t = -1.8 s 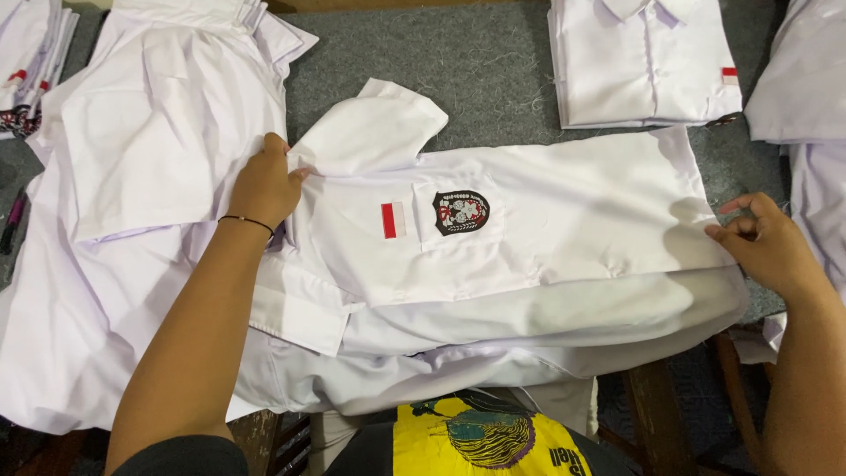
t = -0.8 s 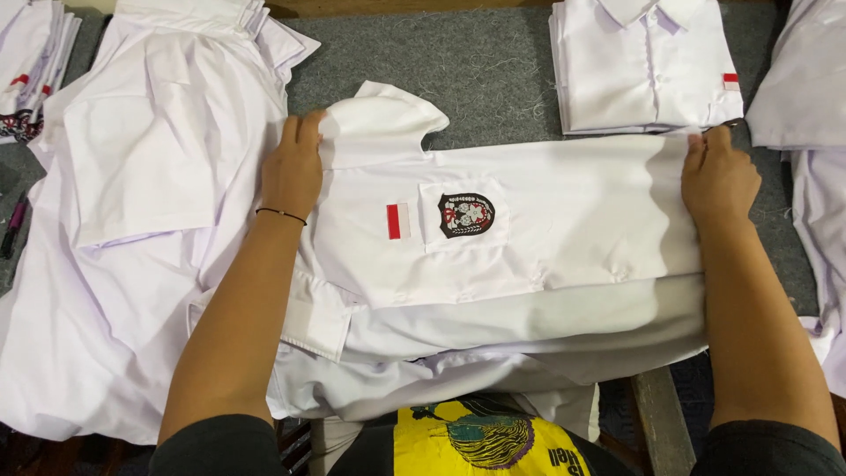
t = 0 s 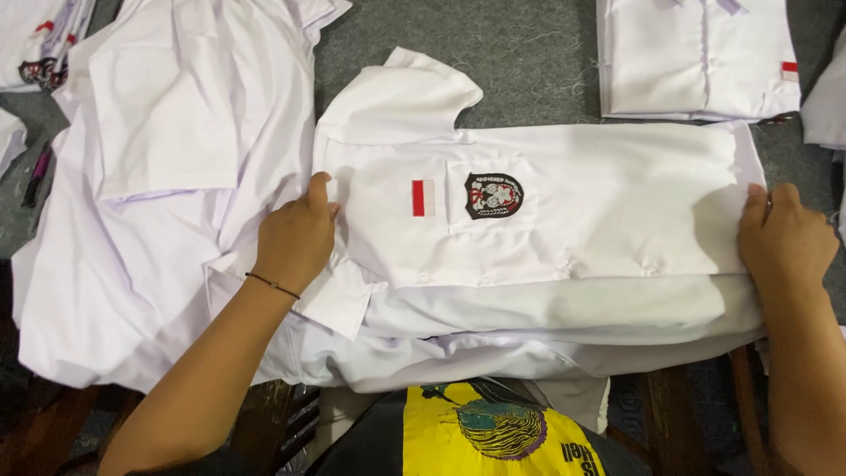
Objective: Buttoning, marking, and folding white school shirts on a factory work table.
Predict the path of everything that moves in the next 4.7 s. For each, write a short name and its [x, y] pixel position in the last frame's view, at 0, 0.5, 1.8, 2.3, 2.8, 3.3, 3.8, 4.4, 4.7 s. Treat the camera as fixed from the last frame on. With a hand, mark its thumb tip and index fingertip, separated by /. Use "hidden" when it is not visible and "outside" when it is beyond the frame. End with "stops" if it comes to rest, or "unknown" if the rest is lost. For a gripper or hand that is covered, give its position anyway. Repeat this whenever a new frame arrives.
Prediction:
white short-sleeved school shirt with pocket badge: [520, 231] [515, 235] [479, 201] stops
left hand: [330, 207]/[319, 182] [313, 206]/[318, 190] [451, 237]/[457, 197] stops
right hand: [759, 189]/[773, 211] [747, 190]/[762, 213] [465, 172]/[467, 166] [469, 153]/[472, 155] [467, 183]/[479, 184] [440, 162]/[435, 158] [466, 165]/[475, 165] [451, 176]/[449, 174] [453, 163]/[449, 159]

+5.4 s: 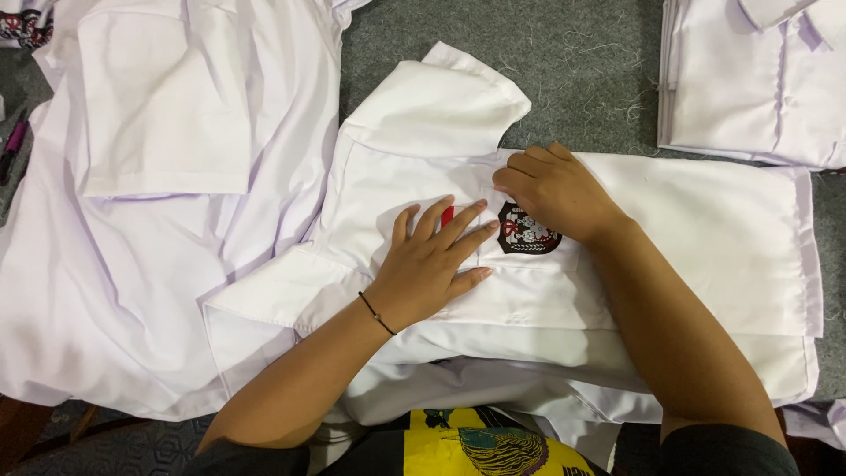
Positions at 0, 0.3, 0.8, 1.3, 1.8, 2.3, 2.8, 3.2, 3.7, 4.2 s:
left hand: [485, 271]/[492, 230] [503, 268]/[502, 220] [512, 266]/[504, 222] [505, 264]/[496, 210] [484, 280]/[492, 229] [487, 277]/[488, 215] [485, 278]/[488, 220] [476, 273]/[468, 175] [484, 262]/[475, 187] [480, 263]/[471, 176]
right hand: [505, 188]/[507, 183] [505, 196]/[506, 188] [505, 197]/[504, 197] [550, 135]/[558, 135] [584, 124]/[595, 113] [496, 266]/[503, 256] [490, 274]/[490, 272] [475, 251]/[469, 252] [504, 252]/[503, 256] [495, 248]/[493, 244]

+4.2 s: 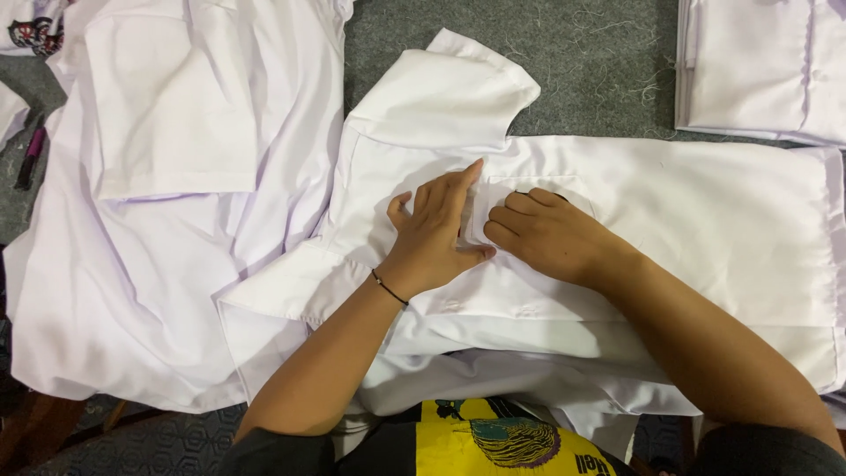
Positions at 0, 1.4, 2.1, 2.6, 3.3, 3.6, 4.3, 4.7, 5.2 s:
left hand: [491, 253]/[480, 165] [498, 253]/[477, 155] [504, 278]/[484, 167] [507, 276]/[486, 169] stops
right hand: [507, 238]/[504, 233] [505, 236]/[513, 239] [612, 79]/[601, 49] [644, 101]/[647, 99] [666, 148]/[667, 140] [693, 102]/[716, 56] [615, 218]/[622, 213] [677, 93]/[705, 44] [658, 259]/[661, 246]

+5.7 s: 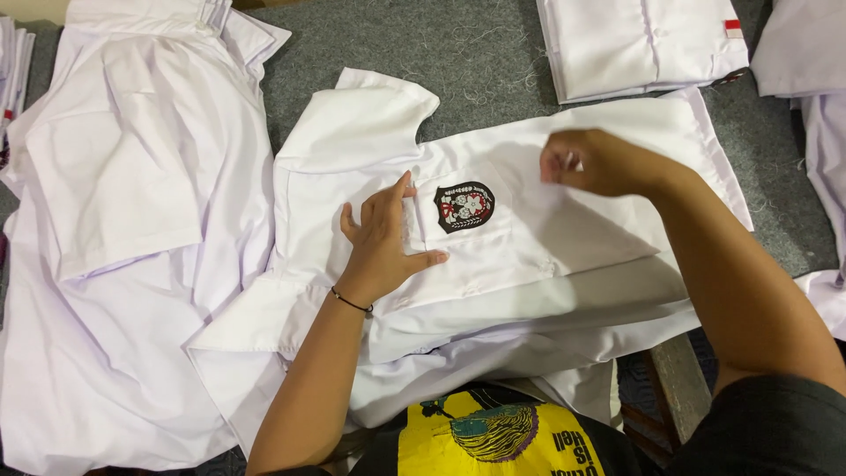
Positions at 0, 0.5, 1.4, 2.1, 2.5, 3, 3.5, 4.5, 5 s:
left hand: [446, 259]/[406, 176] [445, 261]/[408, 178] [444, 260]/[408, 177] [444, 255]/[408, 179] [444, 239]/[410, 178] stops
right hand: [549, 179]/[553, 175] [521, 92]/[532, 52] [507, 245]/[505, 240] [440, 114]/[448, 119] [423, 138]/[424, 137] [424, 136]/[426, 134] [426, 134]/[425, 137] [457, 100]/[452, 90] [435, 104]/[431, 100]

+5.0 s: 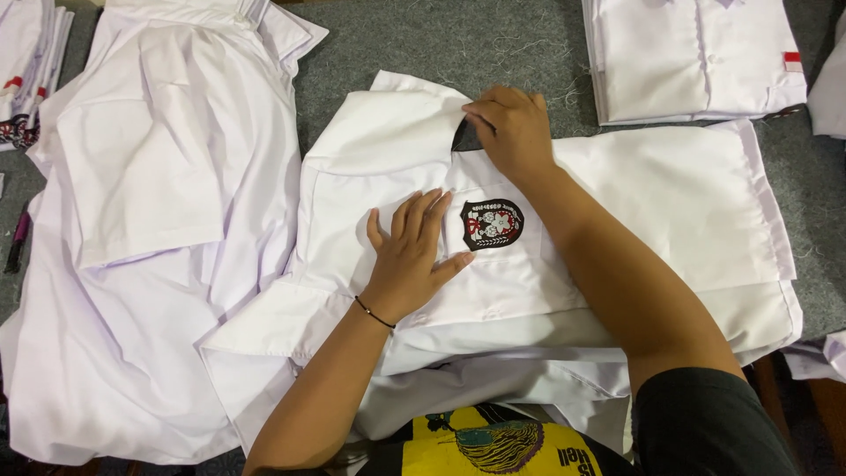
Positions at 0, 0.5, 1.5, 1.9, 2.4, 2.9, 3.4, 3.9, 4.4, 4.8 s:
right hand: [472, 114]/[467, 110] [511, 97]/[511, 81] [487, 58]/[504, 77] [478, 96]/[486, 103] [447, 89]/[454, 60] [456, 145]/[456, 136] [460, 144]/[465, 144] [457, 141]/[461, 139] [468, 130]/[474, 131] [492, 99]/[491, 109]

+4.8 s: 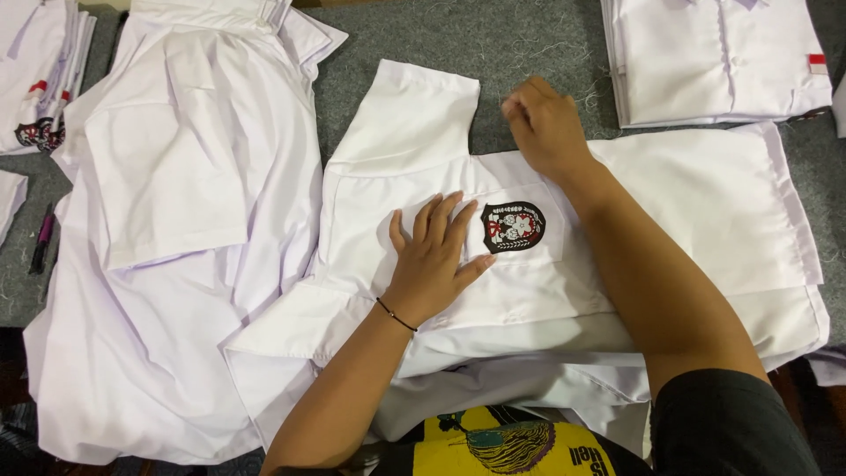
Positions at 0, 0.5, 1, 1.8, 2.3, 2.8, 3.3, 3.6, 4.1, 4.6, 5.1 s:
white short-sleeved school shirt with pocket badge: [538, 262] [538, 262] [538, 262] [538, 262] [538, 262] [546, 268] [544, 266] [567, 274] [567, 275] [559, 276] [561, 279]
left hand: [490, 257]/[473, 206] [490, 257]/[472, 207] [492, 257]/[474, 207] [496, 260]/[483, 210] [497, 261]/[486, 212] [499, 262]/[487, 212] [516, 260]/[503, 210] [706, 218]/[718, 155] [717, 190]/[709, 178] [719, 182]/[703, 189] [720, 188]/[703, 190]
right hand: [513, 104]/[511, 114] [484, 143]/[485, 137] [479, 149]/[483, 150] [781, 125]/[784, 132] [790, 170]/[773, 166] [781, 151]/[793, 119] [790, 134]/[791, 131] [763, 164]/[763, 163] [749, 165]/[751, 165] [840, 134]/[828, 146] [795, 148]/[805, 137]

